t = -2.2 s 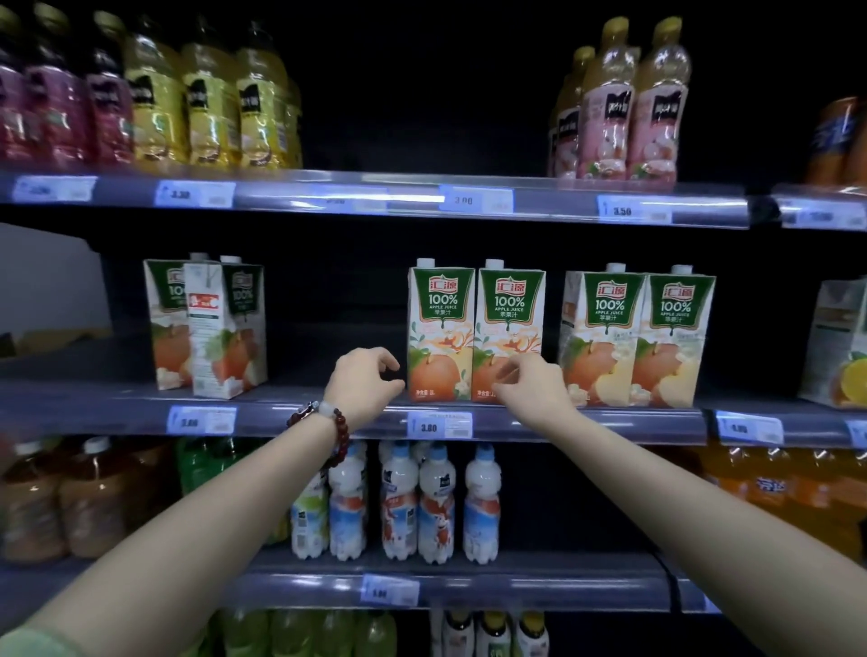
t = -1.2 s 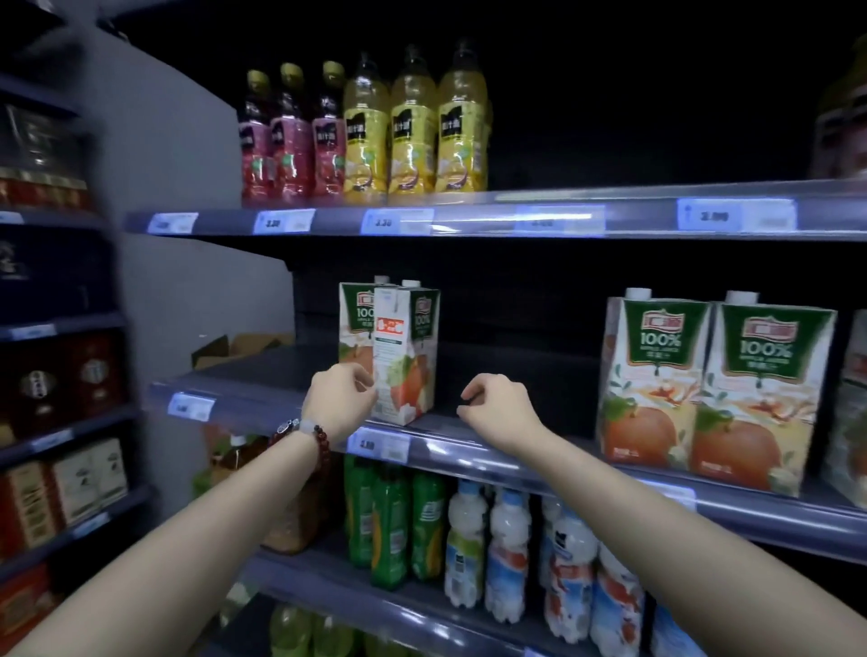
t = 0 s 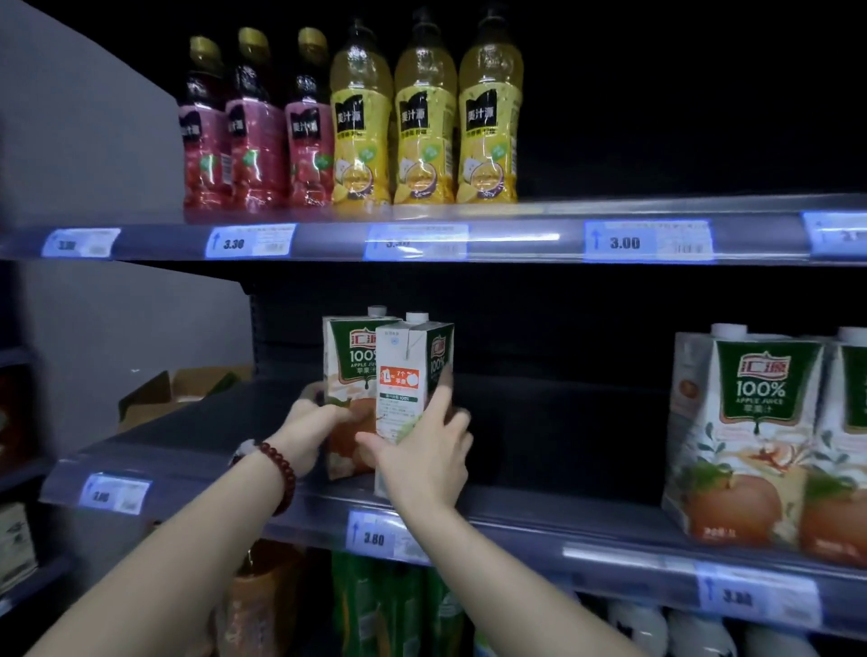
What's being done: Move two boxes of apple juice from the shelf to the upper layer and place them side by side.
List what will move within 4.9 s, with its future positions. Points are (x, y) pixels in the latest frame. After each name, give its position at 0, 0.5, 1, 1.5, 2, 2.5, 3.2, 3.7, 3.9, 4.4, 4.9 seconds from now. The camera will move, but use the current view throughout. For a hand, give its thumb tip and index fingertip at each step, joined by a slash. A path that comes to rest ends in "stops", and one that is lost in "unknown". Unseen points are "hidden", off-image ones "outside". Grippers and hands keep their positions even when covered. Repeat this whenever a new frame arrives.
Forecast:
apple juice carton with sliced apple picture: (352, 393) (375, 398) (453, 402) (501, 413) (481, 412) (487, 414) (489, 418) (489, 422) (489, 422) (488, 418) (500, 417)
apple juice carton with splash picture: (413, 400) (455, 407) (564, 396) (604, 421) (578, 420) (582, 424) (589, 431) (591, 437) (591, 437) (592, 432) (595, 429)
left hand: (363, 417)/(345, 391) (383, 414)/(360, 388) (455, 412)/(440, 383) (501, 423)/(486, 392) (479, 423)/(470, 394) (485, 427)/(472, 396) (481, 469)/(454, 416) (504, 608)/(520, 581) (528, 603)/(536, 584) (474, 461)/(411, 422) (519, 454)/(481, 423)
right hand: (360, 433)/(444, 378) (429, 415)/(470, 389) (556, 395)/(589, 368) (595, 426)/(622, 395) (590, 421)/(600, 382) (604, 439)/(587, 390) (591, 445)/(612, 424) (658, 593)/(653, 554) (674, 605)/(664, 572) (592, 473)/(632, 439) (590, 454)/(635, 422)

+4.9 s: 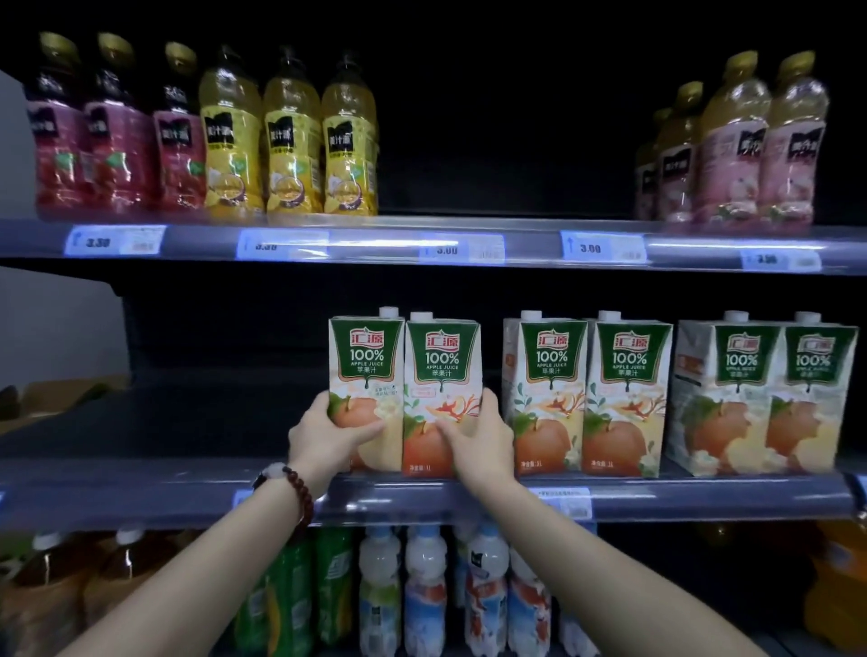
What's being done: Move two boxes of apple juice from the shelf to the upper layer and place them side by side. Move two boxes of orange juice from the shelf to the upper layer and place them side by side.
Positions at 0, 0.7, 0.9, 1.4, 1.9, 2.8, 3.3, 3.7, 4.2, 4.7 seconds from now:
apple juice carton with sliced apple picture: (367, 393) (394, 392) (400, 391) (434, 392) (436, 391) (434, 391) (452, 396) (452, 396) hidden hidden
apple juice carton with splash picture: (442, 396) (468, 398) (474, 398) (507, 399) (506, 395) (506, 395) (506, 395) (506, 395) (506, 395) hidden
left hand: (383, 422)/(354, 400) (406, 421)/(377, 397) (412, 423)/(385, 400) (447, 423)/(418, 401) (450, 422)/(420, 401) (447, 437)/(407, 417) (692, 461)/(675, 458) outside/(850, 456) outside outside
right hand: (439, 416)/(476, 389) (476, 403)/(504, 416) (483, 404)/(517, 422) (519, 405)/(550, 413) (543, 430)/(634, 386) (589, 438)/(637, 399) (732, 465)/(748, 461) outside outside outside

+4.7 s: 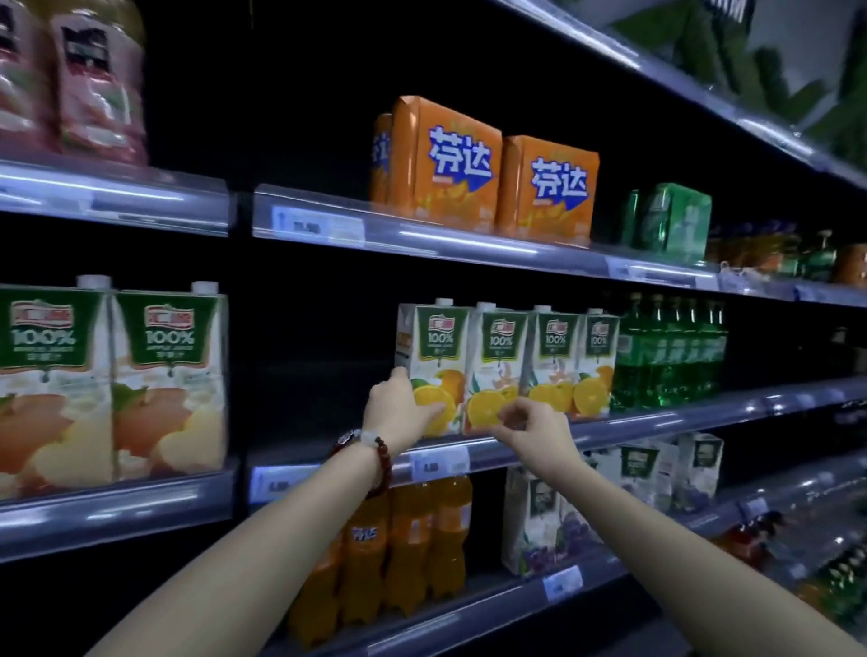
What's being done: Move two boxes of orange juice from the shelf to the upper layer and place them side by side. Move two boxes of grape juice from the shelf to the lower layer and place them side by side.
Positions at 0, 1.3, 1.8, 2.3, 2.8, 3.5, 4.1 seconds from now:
left hand: (442, 401)/(415, 383) (457, 387)/(427, 367) (455, 396)/(429, 377) (548, 438)/(532, 434) (595, 496)/(582, 498) (550, 531)/(526, 533) (539, 527)/(509, 522)
right hand: (484, 423)/(499, 420) (538, 407)/(571, 367) (546, 411)/(553, 389) (559, 437)/(563, 433) (628, 489)/(631, 487) (609, 520)/(604, 503) (575, 516)/(570, 500)

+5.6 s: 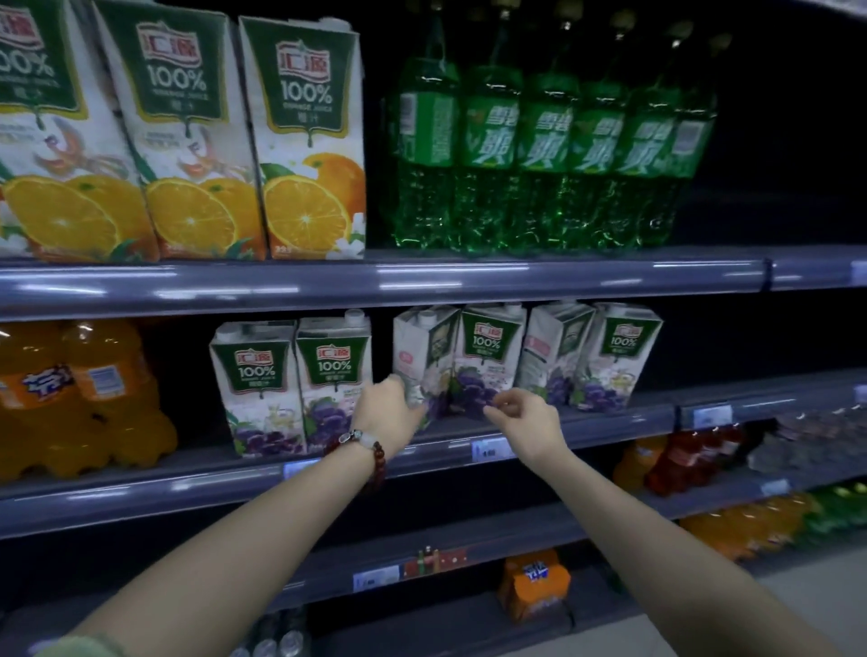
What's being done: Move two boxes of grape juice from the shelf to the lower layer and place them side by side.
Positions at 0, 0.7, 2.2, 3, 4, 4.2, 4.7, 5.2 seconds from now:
grape juice carton: (424, 360) (427, 362) (419, 376) (407, 375) stops
grape juice carton: (553, 352) (553, 352) (553, 352) (553, 352) (553, 352) (550, 353) (537, 361) (526, 363)
grape juice carton: (616, 358) (616, 358) (616, 358) (616, 358) (616, 358) (616, 358) (611, 356) (597, 357)
left hand: (424, 402)/(402, 398) (435, 392)/(394, 385) (403, 395)/(384, 379) (390, 397)/(383, 414) (556, 406)/(539, 410) (567, 383)/(527, 375) (534, 372)/(517, 374) (518, 373)/(518, 380)
right hand: (485, 406)/(493, 403) (489, 391)/(509, 375) (497, 391)/(494, 378) (481, 390)/(480, 384) (610, 423)/(618, 421) (626, 398)/(641, 389) (621, 373)/(619, 366) (608, 377)/(599, 367)

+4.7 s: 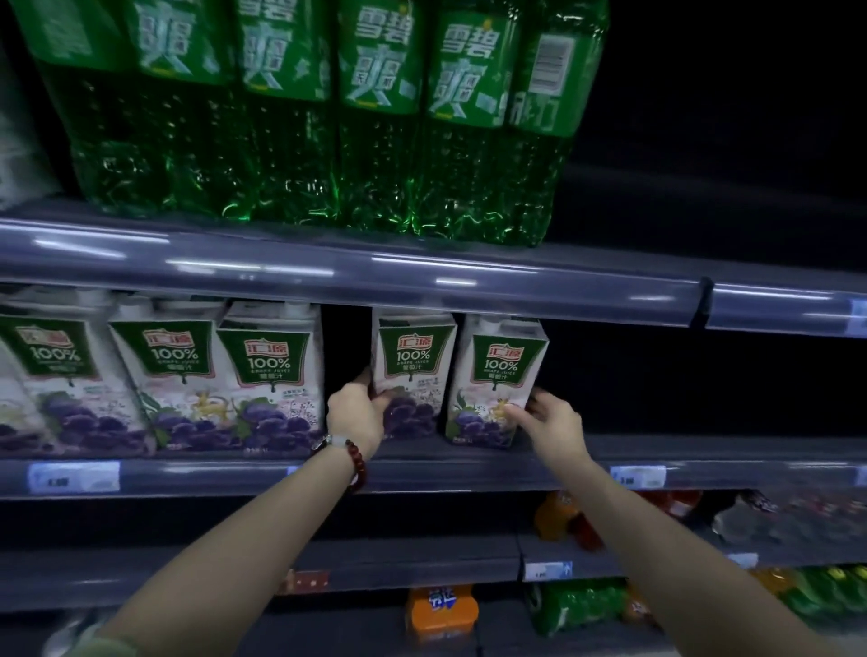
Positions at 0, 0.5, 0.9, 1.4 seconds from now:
grape juice carton: (412, 374) (393, 376) (376, 382) (361, 381)
grape juice carton: (494, 383) (474, 382) (459, 387) (442, 386)
left hand: (387, 389)/(372, 389) (362, 389)/(365, 398) (341, 400)/(341, 406) (331, 394)/(322, 421)
right hand: (507, 406)/(513, 396) (487, 409)/(486, 394) (477, 416)/(472, 403) (461, 413)/(459, 399)

